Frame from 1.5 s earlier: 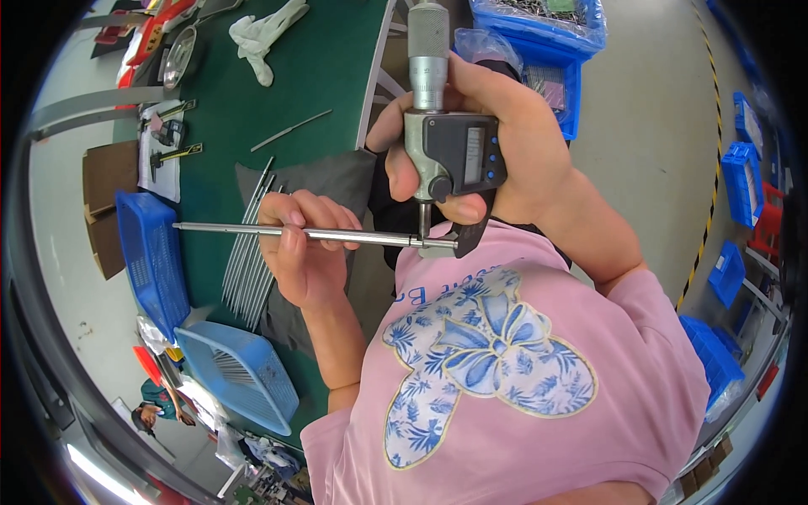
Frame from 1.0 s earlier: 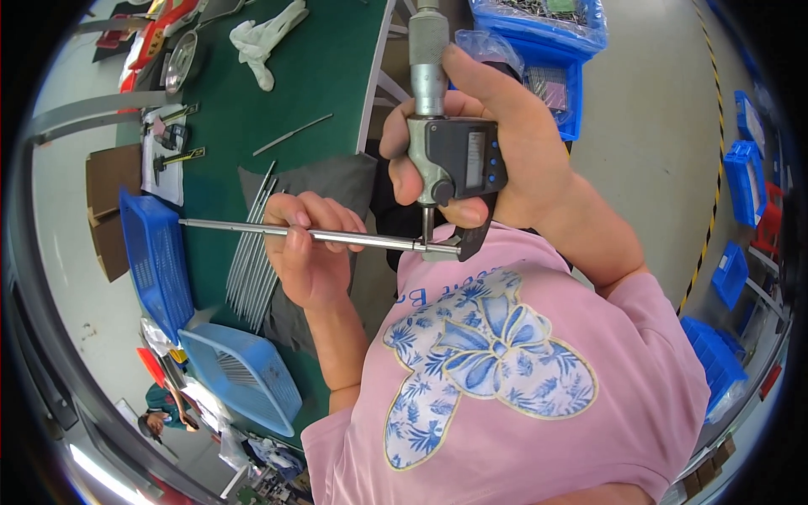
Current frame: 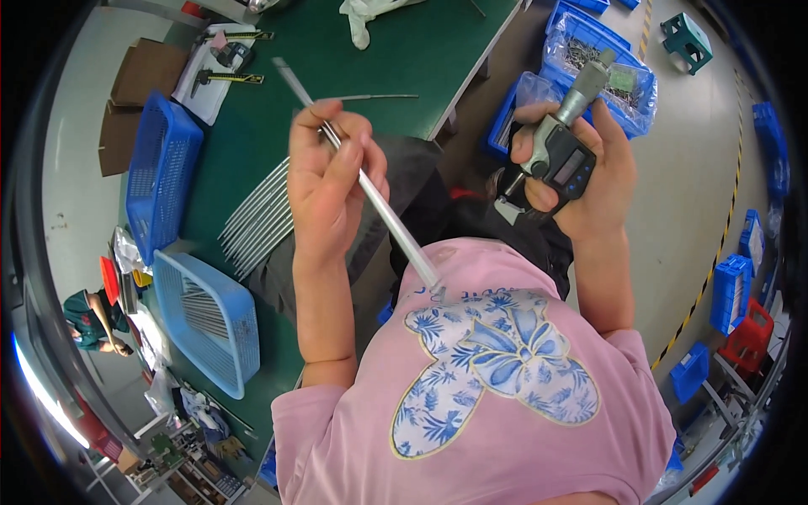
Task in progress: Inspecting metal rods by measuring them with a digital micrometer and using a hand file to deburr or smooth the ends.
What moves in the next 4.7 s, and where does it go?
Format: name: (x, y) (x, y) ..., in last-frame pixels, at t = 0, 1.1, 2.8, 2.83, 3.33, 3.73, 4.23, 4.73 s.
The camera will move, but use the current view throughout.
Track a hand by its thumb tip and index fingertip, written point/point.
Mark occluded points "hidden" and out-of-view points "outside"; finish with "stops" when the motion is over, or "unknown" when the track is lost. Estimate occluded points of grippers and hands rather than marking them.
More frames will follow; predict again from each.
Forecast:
digital micrometer: (558, 149) (539, 172) (535, 176) (536, 177) (532, 179) (535, 180) (540, 178) (534, 155)
steel rod: (360, 177) (379, 181) (382, 192) (383, 192) (378, 197) (381, 196) (383, 194) (201, 143)
left hand: (356, 146)/(344, 100) (353, 142)/(330, 118) (351, 145)/(331, 119) (352, 145)/(331, 120) (344, 145)/(327, 122) (346, 145)/(328, 121) (356, 141)/(335, 119) (170, 140)/(175, 130)
right hand: (605, 100)/(523, 109) (580, 104)/(496, 144) (576, 106)/(492, 149) (575, 105)/(490, 149) (571, 107)/(483, 151) (576, 109)/(485, 151) (577, 108)/(492, 152) (570, 104)/(502, 118)

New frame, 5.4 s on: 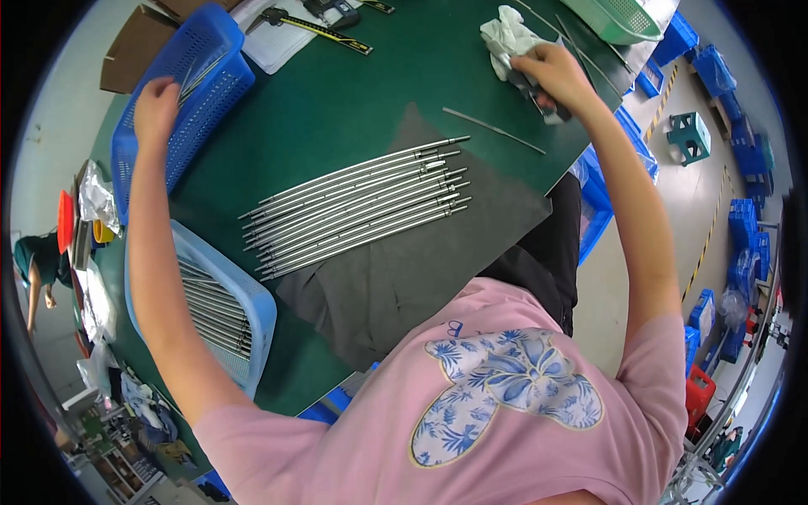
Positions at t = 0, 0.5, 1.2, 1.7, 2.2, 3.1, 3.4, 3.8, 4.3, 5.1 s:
digital micrometer: (535, 91) (517, 58) hidden hidden hidden hidden hidden hidden hidden hidden
steel rod: (353, 167) (364, 173) (489, 268) (481, 269) (467, 257) (469, 258) (469, 253) (467, 256) (472, 254) (475, 253)
thin flat hand file: (495, 129) (476, 127) (555, 203) (512, 225) (505, 241) (511, 256) (512, 254) (499, 233) stops
left hand: (173, 83)/(169, 79) (358, 165)/(356, 157) (414, 265)/(447, 229) (478, 240)/(487, 226) (482, 242)/(486, 237) stops
right hand: (514, 61)/(525, 72) (501, 120)/(506, 109) (564, 226)/(561, 215) (522, 259)/(519, 234) (517, 288)/(514, 255) (524, 301)/(514, 265) (527, 297)/(517, 259) (513, 287)/(506, 249) (500, 272)/(495, 243) (508, 277)/(501, 249)

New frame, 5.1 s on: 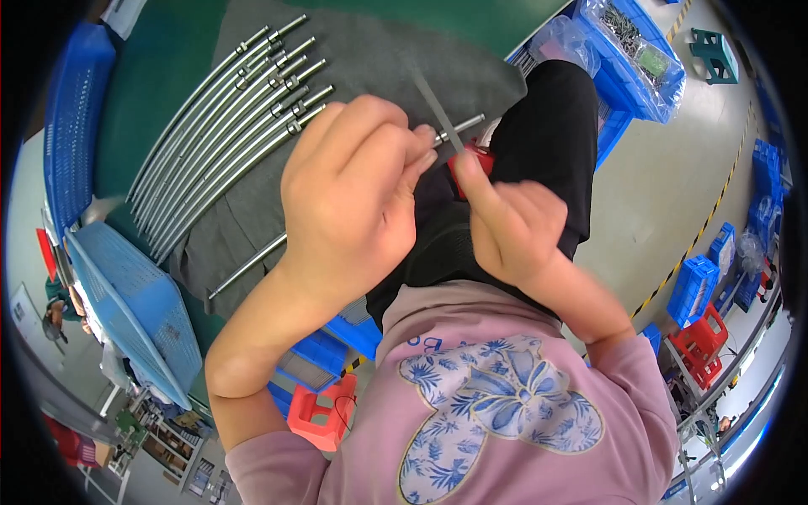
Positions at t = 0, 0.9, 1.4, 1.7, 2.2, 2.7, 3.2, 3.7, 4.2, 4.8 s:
steel rod: (342, 197) (342, 191) (342, 190) (334, 182) (328, 178) (332, 187) (330, 188) (331, 190) (332, 189) (329, 180)
thin flat hand file: (451, 134) (495, 201) (484, 208) (481, 195) (465, 168) (465, 152) (460, 140) (459, 140) (453, 145) (427, 101)
left hand: (417, 154)/(411, 150) (409, 150)/(406, 141) (408, 151)/(408, 139) (395, 144)/(400, 122) (402, 133)/(394, 119) (408, 136)/(404, 126) (408, 137)/(405, 128) (408, 138)/(405, 128) (404, 143)/(407, 129) (394, 132)/(403, 112)
right hand: (488, 202)/(463, 162) (514, 247)/(503, 215) (509, 253)/(499, 220) (497, 246)/(487, 209) (495, 219)/(483, 184) (516, 216)/(481, 165) (507, 201)/(475, 156) (507, 201)/(474, 157) (486, 196)/(462, 159) (465, 165)/(437, 131)

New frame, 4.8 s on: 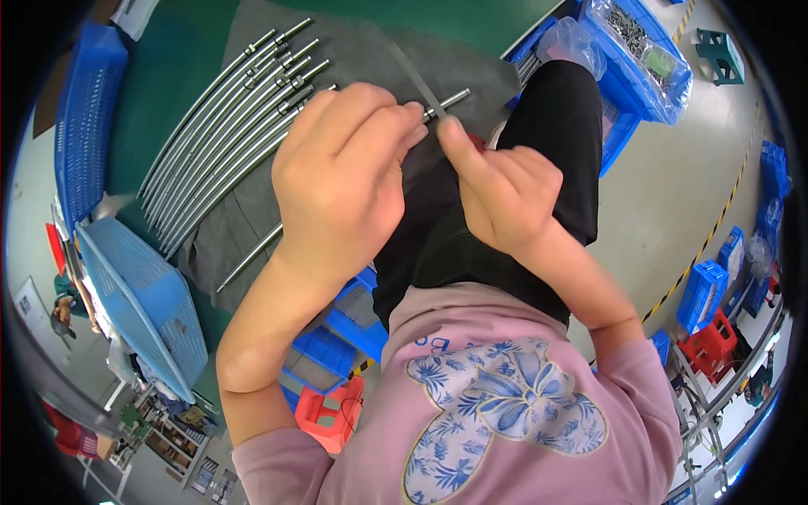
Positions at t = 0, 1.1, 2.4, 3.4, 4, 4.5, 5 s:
steel rod: (337, 181) (336, 187) (290, 217) (328, 198) (335, 197) stops
thin flat hand file: (434, 105) hidden (476, 59) (482, 103) (466, 147) (461, 141) (453, 124)
dark gray cloth: (360, 66) (353, 70) (289, 183) stops
left hand: (401, 135)/(409, 115) (410, 137)/(405, 127) (183, 312)/(186, 289) (402, 153)/(405, 136) (412, 150)/(410, 140) (414, 149)/(404, 151) (416, 147)/(403, 153)
right hand: (472, 168)/(443, 134) (448, 125)/(459, 105) (431, 137)/(432, 120) (515, 166)/(503, 122) (498, 203)/(478, 167) (499, 209)/(472, 169) (497, 206)/(469, 164)

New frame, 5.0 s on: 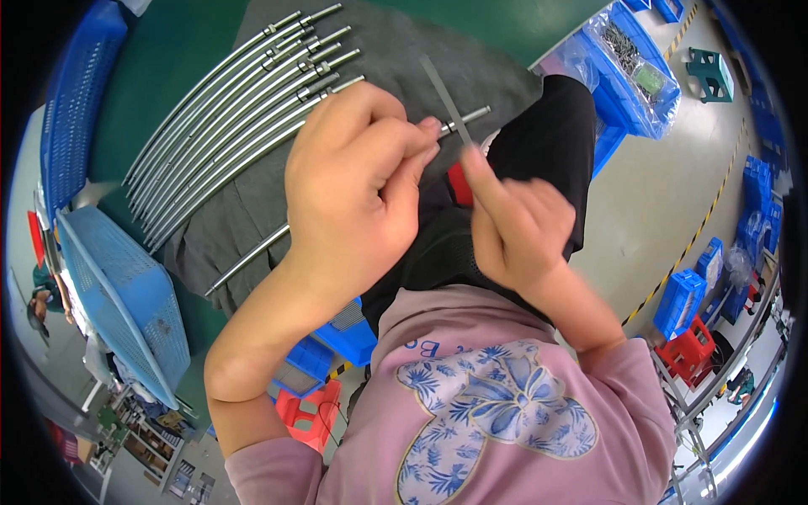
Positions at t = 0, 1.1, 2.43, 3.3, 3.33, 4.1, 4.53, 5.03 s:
thin flat hand file: (458, 124) (468, 153) (467, 159) (489, 210) (494, 208) (493, 191) (471, 177) (466, 146)
left hand: (425, 143)/(414, 148) (420, 146)/(416, 140) (415, 143)/(407, 144) (408, 145)/(413, 127) (408, 145)/(414, 127) (410, 150)/(415, 133) (405, 148)/(422, 123) (414, 145)/(428, 127)
right hand: (495, 207)/(475, 163) (473, 181)/(460, 156) (501, 221)/(481, 180) (505, 241)/(495, 224) (505, 242)/(495, 224) (500, 238)/(499, 209) (492, 229)/(481, 196) (512, 219)/(486, 172)

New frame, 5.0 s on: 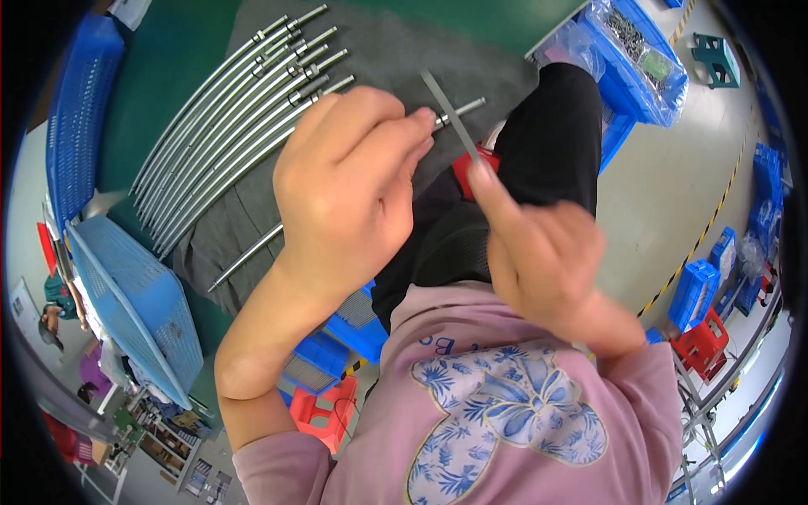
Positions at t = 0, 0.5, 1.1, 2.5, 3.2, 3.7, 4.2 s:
steel rod: (341, 184) (342, 185) (343, 184) (328, 194) (323, 203) (342, 197) (265, 203)
thin flat hand file: (467, 141) (475, 159) (440, 95) outside stops
dark gray cloth: (379, 69) (379, 69) (379, 69) (379, 69) (278, 184) (272, 199) (348, 151)
left hand: (411, 143)/(423, 124) (414, 141)/(423, 126) (411, 141)/(415, 127) (399, 144)/(398, 134) (431, 148)/(427, 142) (459, 147)/(453, 141) (334, 144)/(318, 133)
right hand: (518, 215)/(487, 167) (502, 216)/(478, 174) (471, 166)/(445, 132) (522, 31)/outside (493, 126)/(470, 105) (492, 131)/(482, 86) (501, 0)/outside

